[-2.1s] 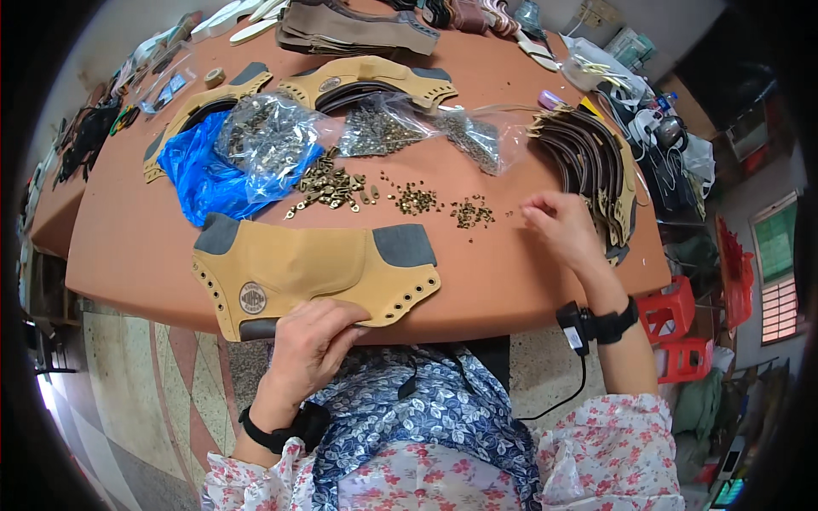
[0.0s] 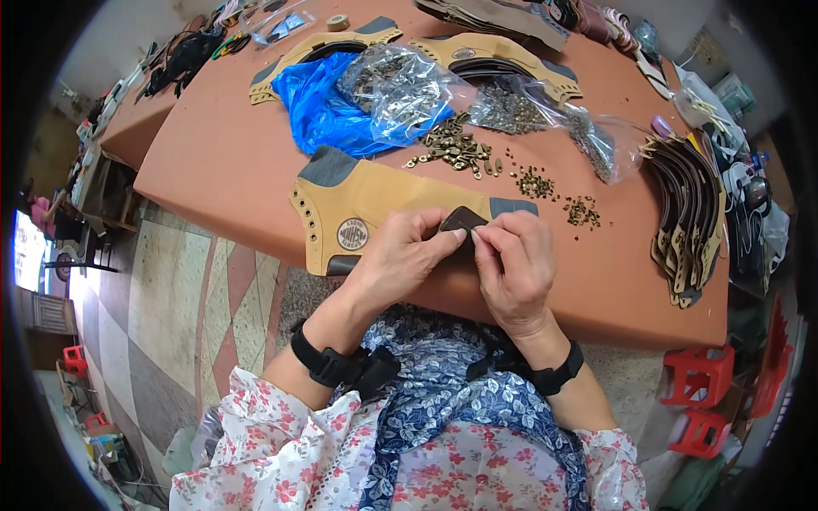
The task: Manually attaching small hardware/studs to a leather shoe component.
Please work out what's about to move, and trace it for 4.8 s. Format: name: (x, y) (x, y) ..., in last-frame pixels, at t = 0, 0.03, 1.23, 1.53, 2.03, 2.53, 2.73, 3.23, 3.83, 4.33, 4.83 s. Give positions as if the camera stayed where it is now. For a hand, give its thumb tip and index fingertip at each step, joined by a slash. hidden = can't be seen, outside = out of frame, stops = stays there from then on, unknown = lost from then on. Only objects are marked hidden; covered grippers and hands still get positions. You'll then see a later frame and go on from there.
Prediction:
right hand: (476, 238)/(484, 230) (476, 238)/(484, 230) (478, 244)/(478, 231) (478, 250)/(476, 230) (476, 255)/(473, 231) (477, 255)/(472, 232) (477, 247)/(479, 232) (476, 243)/(475, 231) (480, 238)/(484, 232) (479, 243)/(480, 228) (474, 258)/(469, 225)

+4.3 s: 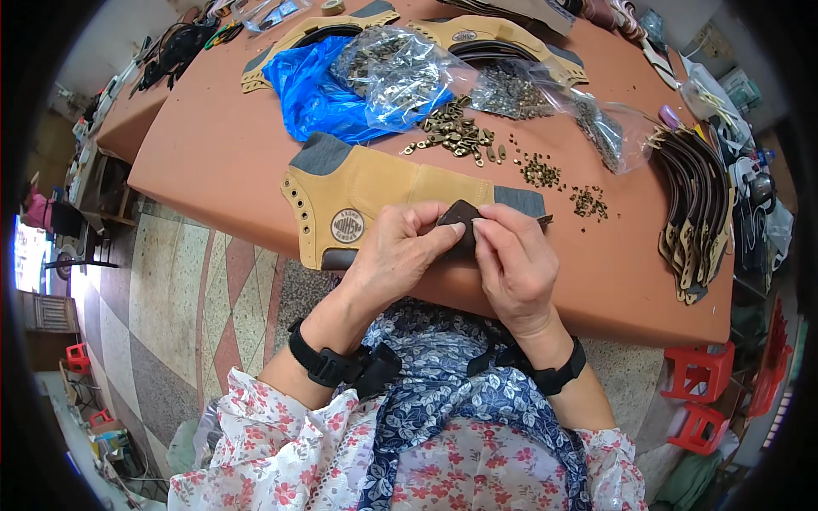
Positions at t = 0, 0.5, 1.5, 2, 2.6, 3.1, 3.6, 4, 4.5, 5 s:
tan leather shoe upper: (399, 202) (406, 202) (415, 207) (394, 197) (392, 199) (393, 200) (391, 202) (394, 204) (405, 209) (413, 213)
left hand: (459, 229)/(471, 228) (457, 223)/(470, 215) (457, 226)/(464, 218) (445, 222)/(454, 217) (447, 221)/(461, 218) (450, 222)/(464, 222) (449, 223)/(464, 220) (450, 229)/(463, 216) (461, 249)/(468, 231) (482, 296)/(500, 278)
right hand: (481, 235)/(482, 220) (476, 250)/(471, 216) (624, 217)/(619, 219) (489, 236)/(496, 227) (467, 224)/(468, 212) (466, 227)/(464, 214) (466, 235)/(461, 216) (472, 245)/(469, 221) (489, 251)/(491, 233) (512, 274)/(509, 268)

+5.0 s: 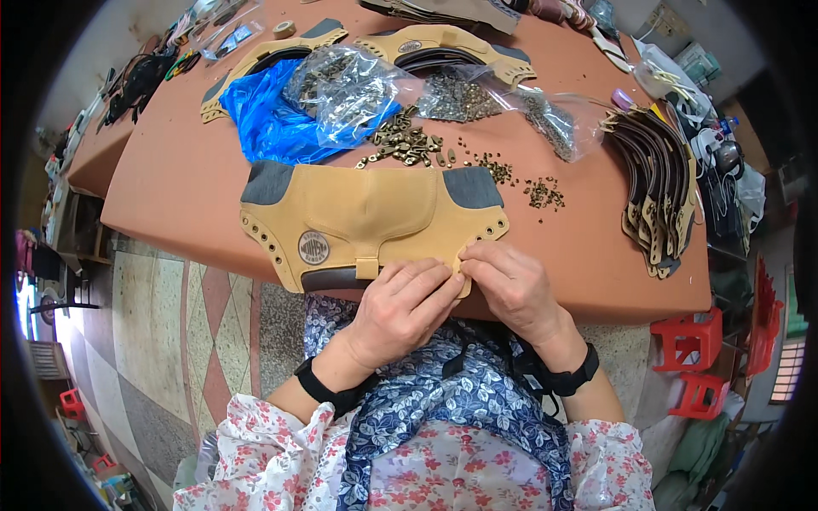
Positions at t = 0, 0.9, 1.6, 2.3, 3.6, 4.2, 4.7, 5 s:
brass lace hook: hidden hidden (467, 153) (481, 252) (467, 252) (463, 257) stops
left hand: (448, 297)/(462, 277) (436, 311)/(463, 279) (441, 309)/(469, 280) (438, 302)/(462, 275) (447, 294)/(454, 275) stops
right hand: (474, 273)/(470, 267) (483, 215)/(481, 209) (472, 158)/(478, 151) (507, 258)/(504, 244) (472, 261)/(474, 249) (477, 263)/(478, 254) stops

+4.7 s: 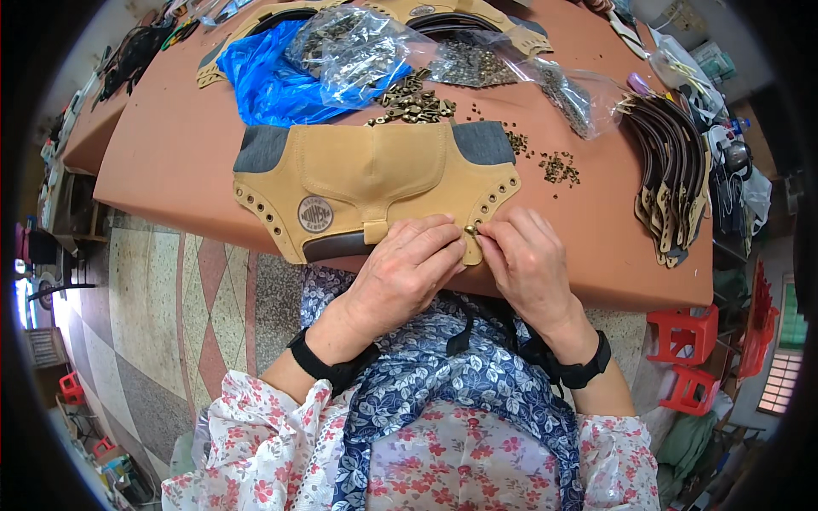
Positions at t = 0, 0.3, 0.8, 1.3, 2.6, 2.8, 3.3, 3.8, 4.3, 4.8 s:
small brass rivet cap: hidden hidden hidden hidden hidden hidden hidden (527, 156) (520, 201) (487, 235)
right hand: (483, 238)/(486, 232) (485, 237)/(487, 229) (483, 239)/(484, 231) (484, 247)/(482, 232) (520, 239)/(521, 225) (570, 216)/(569, 210) (553, 178)/(555, 175) (535, 156)/(536, 155) (525, 201)/(527, 200) (492, 238)/(492, 230)

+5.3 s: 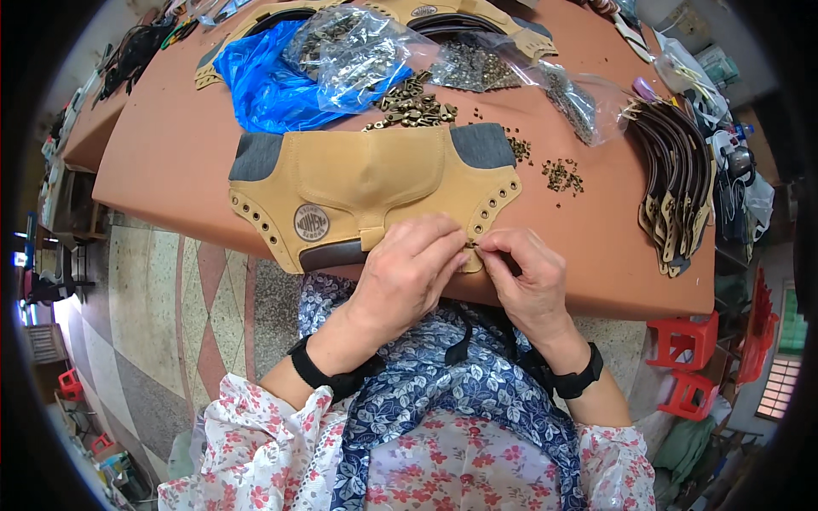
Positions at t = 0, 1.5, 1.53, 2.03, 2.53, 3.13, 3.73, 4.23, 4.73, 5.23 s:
left hand: (459, 259)/(463, 237) (457, 250)/(469, 236) (456, 252)/(469, 237) (447, 275)/(463, 244) (443, 278)/(464, 247) (443, 276)/(464, 246) (458, 252)/(465, 231) stops

